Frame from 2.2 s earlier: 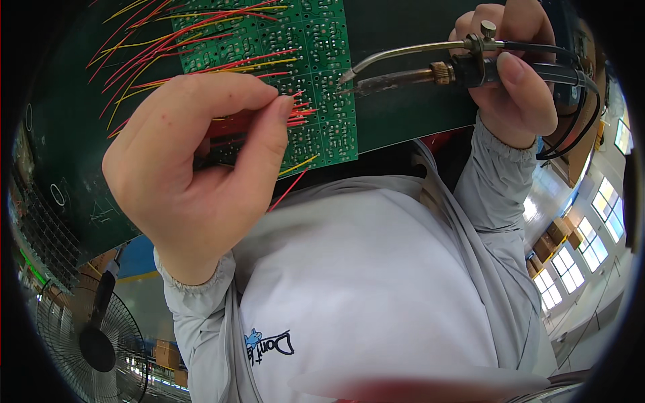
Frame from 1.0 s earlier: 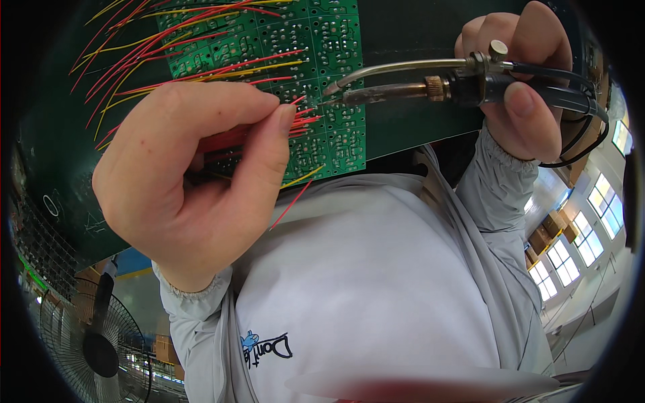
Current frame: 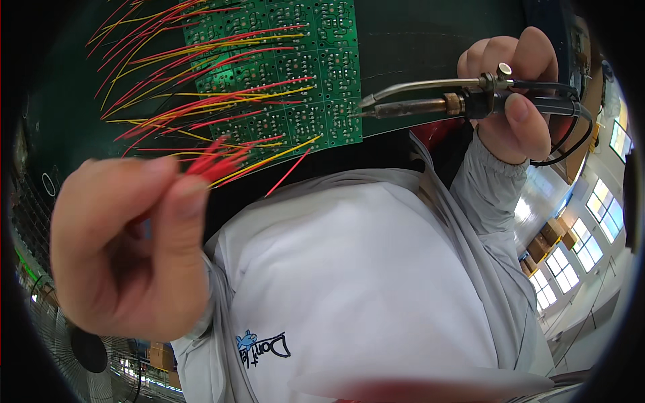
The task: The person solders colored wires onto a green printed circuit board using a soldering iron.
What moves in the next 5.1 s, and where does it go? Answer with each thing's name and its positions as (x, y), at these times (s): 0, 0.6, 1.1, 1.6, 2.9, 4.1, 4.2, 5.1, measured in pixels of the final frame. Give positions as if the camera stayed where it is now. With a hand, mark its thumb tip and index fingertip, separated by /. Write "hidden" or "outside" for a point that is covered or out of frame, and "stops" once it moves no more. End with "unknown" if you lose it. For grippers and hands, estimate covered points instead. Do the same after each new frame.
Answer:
soldering iron with solder feed tube: (476, 105) (439, 103) (438, 101) (450, 92) (457, 83) (494, 54) (490, 64) (465, 120)
bundle of red wires: (197, 173) (219, 139) (210, 137) (213, 125) hidden hidden hidden (205, 82)
left hand: (183, 181)/(150, 165) (253, 120)/(239, 107) (248, 119)/(237, 105) (252, 107)/(240, 88) unknown
right hand: (516, 111)/(522, 89) (486, 122)/(495, 84) (483, 122)/(494, 84) (493, 116)/(499, 75) (504, 111)/(509, 67) (544, 79)/(541, 63) (540, 89)/(538, 72) (512, 145)/(522, 109)

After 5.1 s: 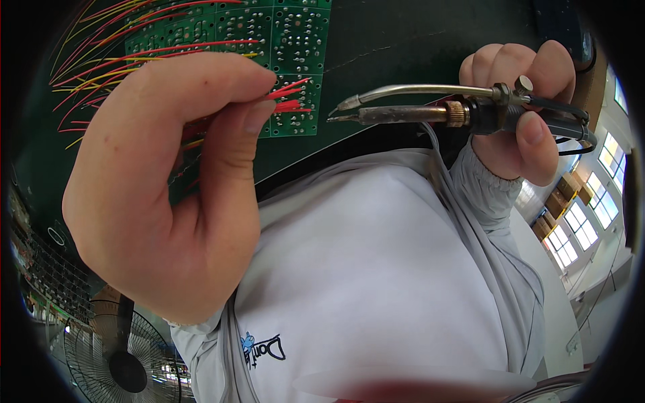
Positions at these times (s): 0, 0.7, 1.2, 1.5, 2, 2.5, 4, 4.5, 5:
soldering iron with solder feed tube: (482, 115) (466, 109) (466, 113) (463, 112) (467, 111) (468, 114) (460, 114) (459, 114) (472, 111)
bundle of red wires: (237, 111) (240, 103) (228, 118) (231, 112) (233, 107) (233, 120) (220, 118) stops
left hand: (234, 100)/(237, 79) (230, 95)/(237, 71) (222, 101)/(228, 78) (238, 98)/(249, 78) (217, 98)/(222, 74) (238, 97)/(245, 83) (223, 98)/(227, 81) unknown
right hand: (524, 140)/(532, 102) (510, 141)/(526, 102) (513, 149)/(528, 103) (510, 144)/(526, 104) (511, 148)/(527, 106) (514, 150)/(530, 107) (505, 155)/(524, 107) (506, 151)/(524, 108) (521, 147)/(526, 101)

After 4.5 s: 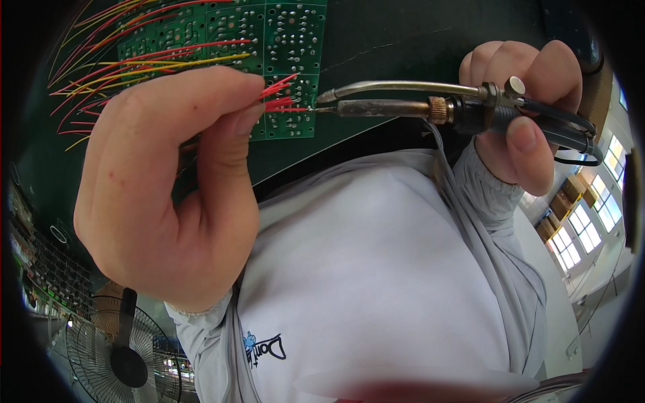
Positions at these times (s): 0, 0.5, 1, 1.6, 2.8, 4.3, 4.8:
soldering iron with solder feed tube: (467, 114) (479, 111) (477, 110) (478, 112) (464, 107) (478, 100) (463, 100)
bundle of red wires: (234, 110) (235, 110) (229, 114) (247, 122) (205, 111) (259, 91) (279, 90)
right hand: (512, 150)/(530, 109) (527, 148)/(532, 103) (523, 148)/(530, 102) (525, 155)/(527, 106) (509, 139)/(521, 106) (520, 124)/(531, 89) (503, 129)/(519, 94)

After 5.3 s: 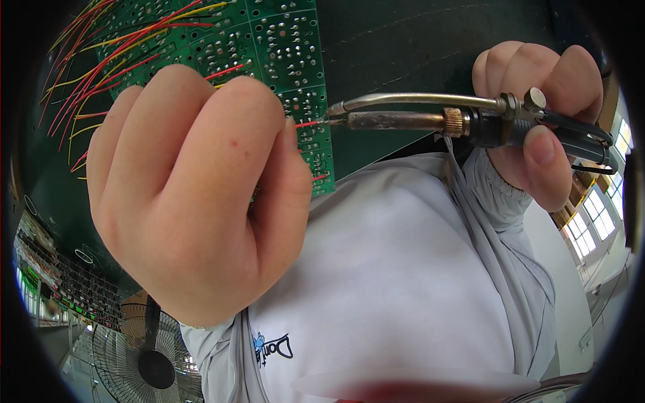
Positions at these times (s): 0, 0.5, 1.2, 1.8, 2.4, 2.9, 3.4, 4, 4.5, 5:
soldering iron with solder feed tube: (484, 127) (504, 126) (489, 127) (476, 132) (482, 125) (493, 122) (485, 127) (480, 126) (492, 123) (492, 123)
bundle of red wires: (267, 138) (264, 139) (276, 146) (270, 150) (285, 135) (279, 141) hidden hidden hidden hidden
left hand: (248, 119)/(245, 128) (246, 117)/(243, 126) (265, 122)/(265, 120) (262, 127)/(264, 127) (266, 125)/(272, 120) (263, 128)/(267, 122) (243, 130)/(265, 118) (248, 126)/(273, 114) stops
right hand: (527, 163)/(548, 120) (549, 164)/(554, 113) (531, 168)/(553, 124) (516, 168)/(548, 132) (528, 166)/(549, 124) (542, 167)/(550, 121) (534, 170)/(551, 122) (528, 166)/(547, 117) (539, 168)/(548, 119) (539, 170)/(548, 120)

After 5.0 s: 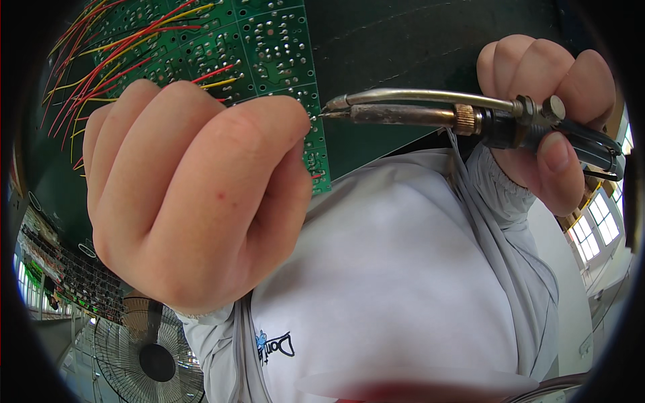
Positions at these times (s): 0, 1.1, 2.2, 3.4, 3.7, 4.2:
soldering iron with solder feed tube: (496, 127) (499, 34) (507, 89) (505, 85) (506, 86) (517, 89)
bundle of red wires: hidden hidden (268, 59) (255, 53) (261, 50) (255, 54)
right hand: (544, 177)/(555, 125) (560, 71)/(563, 63) (553, 123)/(572, 89) (552, 125)/(569, 89) (553, 126)/(571, 90) (562, 128)/(574, 93)

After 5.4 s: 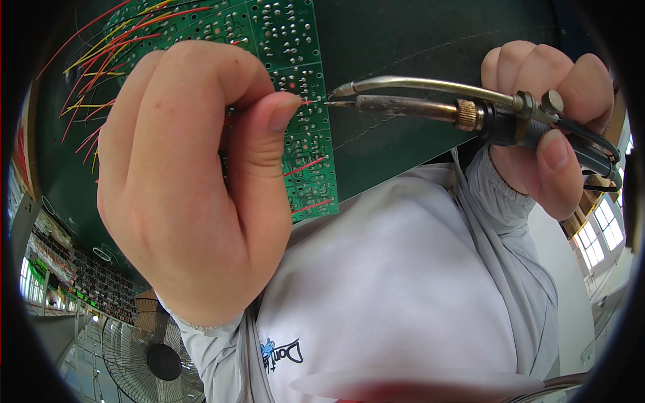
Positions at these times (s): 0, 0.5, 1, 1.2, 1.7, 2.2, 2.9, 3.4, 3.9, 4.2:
soldering iron with solder feed tube: (498, 122) (492, 120) (503, 117) (509, 113) (512, 113) (511, 112) (509, 120) (495, 124) (494, 127) (512, 122)
bundle of red wires: (236, 114) (234, 117) (232, 120) (235, 120) (231, 123) (232, 123) (245, 137) (247, 131) (253, 133) (252, 132)
right hand: (546, 166)/(558, 120) (542, 165)/(560, 118) (551, 166)/(563, 119) (557, 162)/(567, 117) (558, 164)/(568, 121) (555, 162)/(568, 121) (554, 183)/(566, 133) (541, 186)/(551, 125) (537, 177)/(551, 128) (550, 175)/(563, 133)

